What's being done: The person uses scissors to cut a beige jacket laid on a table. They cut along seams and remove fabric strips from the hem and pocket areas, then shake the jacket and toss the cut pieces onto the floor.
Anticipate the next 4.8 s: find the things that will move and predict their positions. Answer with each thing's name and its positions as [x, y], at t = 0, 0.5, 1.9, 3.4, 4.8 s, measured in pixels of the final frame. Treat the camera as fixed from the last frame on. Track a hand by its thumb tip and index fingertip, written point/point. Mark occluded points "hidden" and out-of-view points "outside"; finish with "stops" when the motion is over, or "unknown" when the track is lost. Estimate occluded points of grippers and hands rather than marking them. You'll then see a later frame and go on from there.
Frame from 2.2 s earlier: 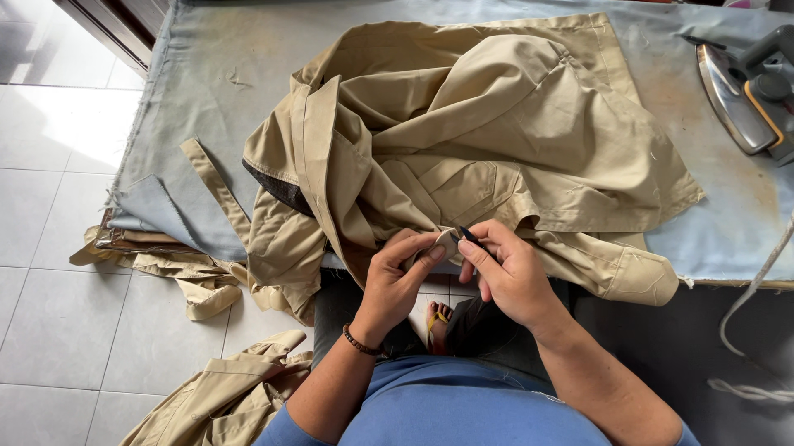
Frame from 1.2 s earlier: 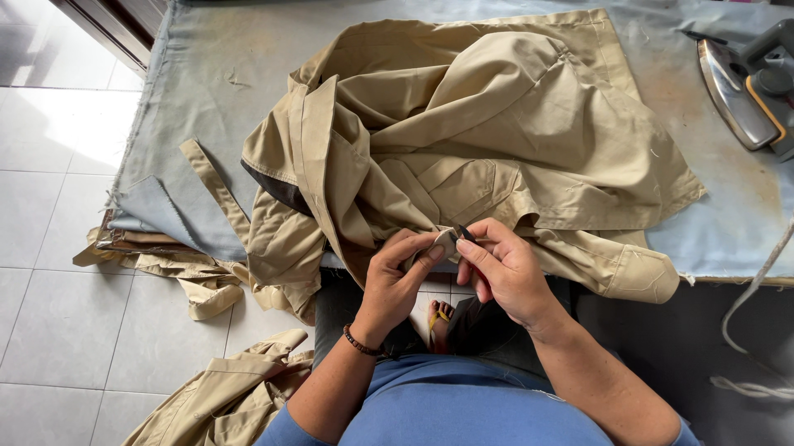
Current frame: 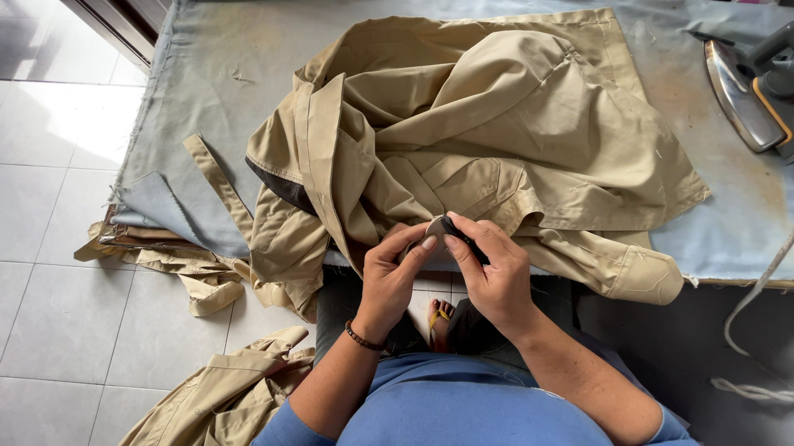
black and red thread snips: [469, 243] [478, 240] [456, 246] [470, 246] [496, 228]
left hand: [435, 236]/[438, 221] [433, 231]/[431, 218] [437, 251]/[440, 245] [437, 246]/[441, 245] [441, 235]/[444, 237]
right hand: [448, 236]/[448, 215] [457, 234]/[462, 210] [463, 244]/[461, 240] [453, 239]/[451, 235] [474, 230]/[472, 241]

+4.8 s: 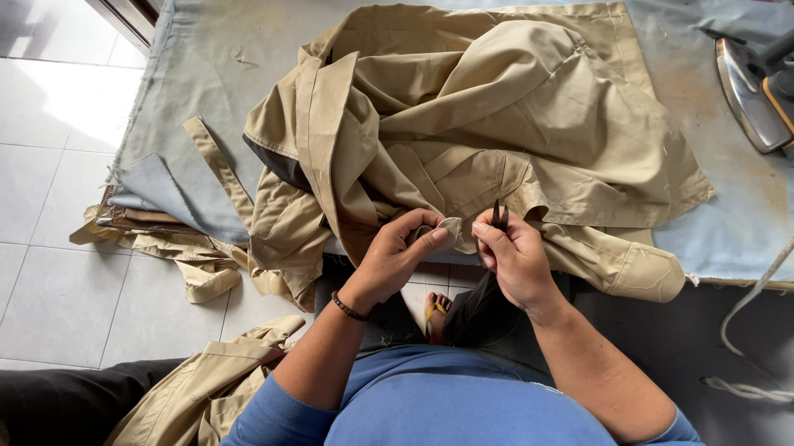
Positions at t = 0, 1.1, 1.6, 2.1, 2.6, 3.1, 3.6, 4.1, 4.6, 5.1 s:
black and red thread snips: [500, 221] [481, 238] stops
right hand: [478, 222]/[475, 233] [462, 235]/[464, 224] [466, 229]/[466, 215] [470, 234]/[466, 221] [470, 237]/[469, 222] stops

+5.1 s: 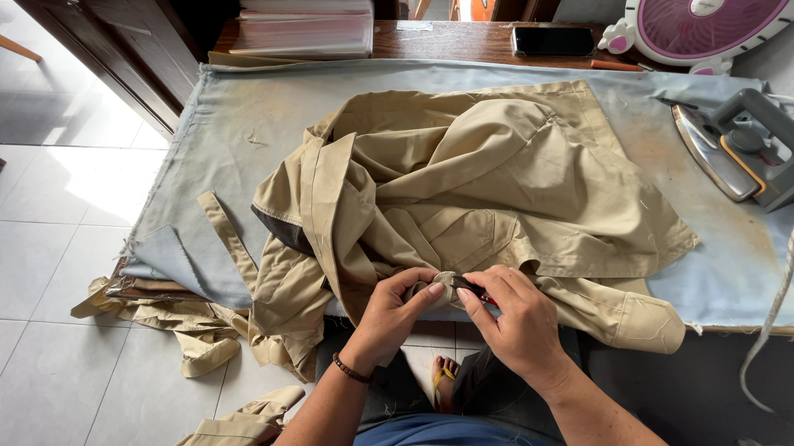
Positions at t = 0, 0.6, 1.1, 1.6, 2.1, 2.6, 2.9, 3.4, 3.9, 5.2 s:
beige jacket: [455, 204] [456, 204] [457, 204] [456, 203] [457, 203] [455, 203] [455, 203] [452, 205] [438, 218] [425, 211]
black and red thread snips: [475, 289] [475, 288] [475, 288] [474, 286] [475, 285] [477, 284] [479, 284] [436, 317] hidden [474, 283]
left hand: [440, 286]/[445, 284] [441, 287]/[446, 287] [442, 287]/[447, 284] [442, 288]/[445, 284] [440, 285]/[447, 285] [440, 286]/[447, 286] [440, 288]/[446, 284] [392, 313]/[402, 309] [240, 378]/[238, 362] [418, 379]/[428, 327]
right hand: [465, 289]/[468, 280] [469, 289]/[471, 279] [466, 291]/[470, 277] [468, 288]/[471, 277] [465, 284]/[464, 275] [463, 284]/[468, 271] [464, 281]/[466, 270] [409, 325]/[400, 294] [562, 252]/[556, 239] [481, 274]/[478, 280]

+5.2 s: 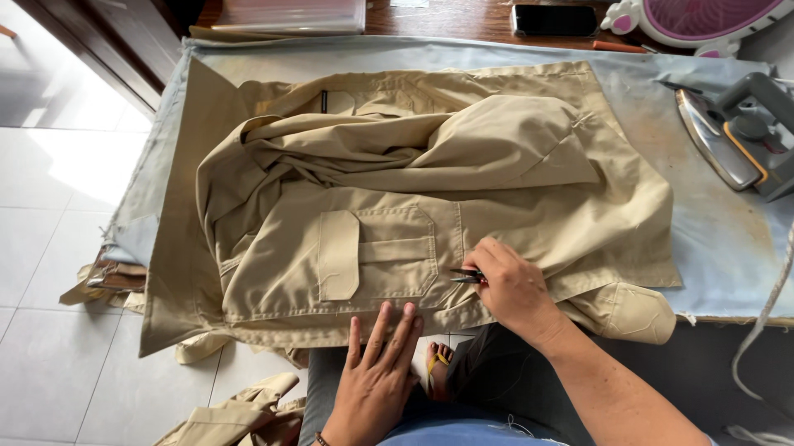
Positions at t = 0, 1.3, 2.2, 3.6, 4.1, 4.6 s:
beige jacket: [419, 201] [412, 204] [408, 206] [413, 200] [404, 206] [412, 201]
black and red thread snips: [469, 275] [555, 248] stops
left hand: [411, 373]/[421, 321] [282, 303]/[288, 288] [310, 276]/[308, 284] [374, 393]/[369, 395] [325, 315]/[325, 319] [337, 339]/[330, 335]
right hand: [476, 265]/[473, 271] [527, 238]/[523, 258] stops

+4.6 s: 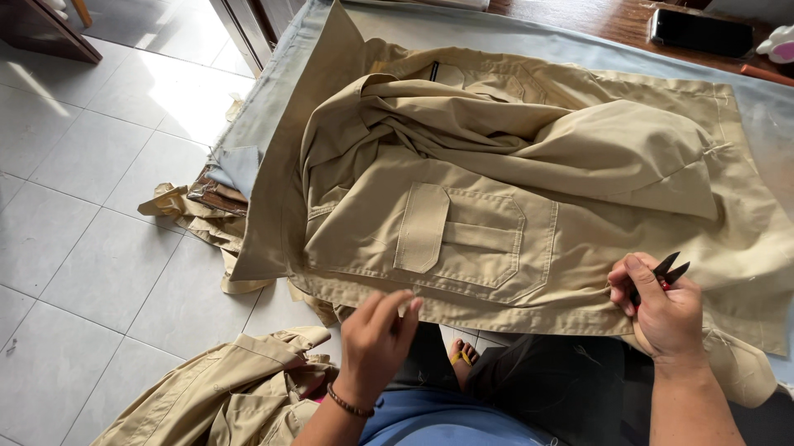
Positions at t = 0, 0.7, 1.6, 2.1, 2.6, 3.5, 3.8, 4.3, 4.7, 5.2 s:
black and red thread snips: [664, 275] [663, 274] [490, 271] [491, 271] [490, 272] [490, 272] [503, 260] [439, 198] [420, 207] [423, 199]
left hand: [418, 303]/[411, 297] [434, 327]/[434, 316] [372, 242]/[381, 222] [398, 230]/[397, 220] [392, 231]/[392, 233] [413, 210]/[415, 212] [410, 199]/[398, 199] [404, 197]/[395, 198] stops
right hand: [630, 256]/[616, 277] [629, 256]/[615, 275] [482, 258]/[468, 233] [482, 260]/[469, 233] [483, 260]/[470, 232] [482, 261]/[470, 233] [489, 255]/[476, 228] [423, 210]/[430, 185] [418, 219]/[429, 206] [420, 209]/[434, 198]

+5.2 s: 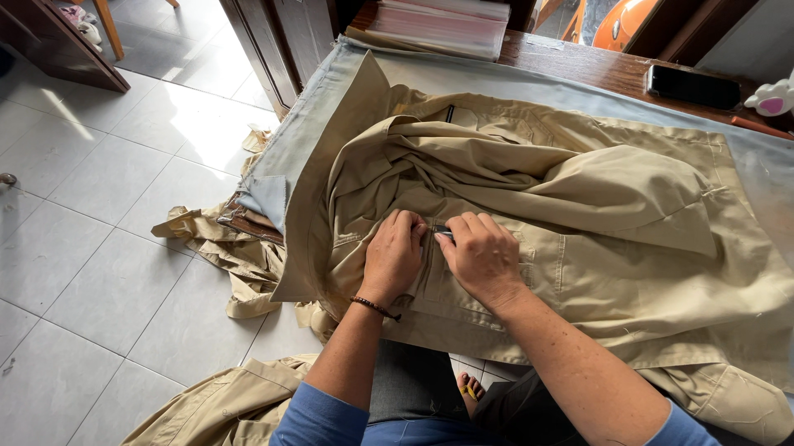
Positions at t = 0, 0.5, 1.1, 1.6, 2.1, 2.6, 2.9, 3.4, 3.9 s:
beige jacket: [517, 222] [517, 222] [518, 222] [520, 226] [520, 226] [540, 236] [534, 231] [506, 241] [443, 280]
black and red thread snips: [443, 230] [449, 230] [438, 224] [516, 246] [548, 273] [604, 294] [639, 266] [551, 248] [468, 257]
left hand: [425, 226]/[418, 231] [427, 228]/[420, 229] [422, 222]/[412, 226] [399, 258]/[392, 283] [398, 256]/[390, 223] [424, 252]/[401, 231] [419, 249]/[399, 231] [370, 249]/[372, 261] [264, 292]/[264, 265]
right hand: [439, 240]/[453, 230] [449, 236]/[460, 229] [437, 231]/[448, 222] [481, 249]/[498, 228] [528, 252]/[514, 250] [586, 281]/[578, 277] [605, 255]/[620, 232] [502, 261]/[517, 255] [429, 278]/[418, 231]

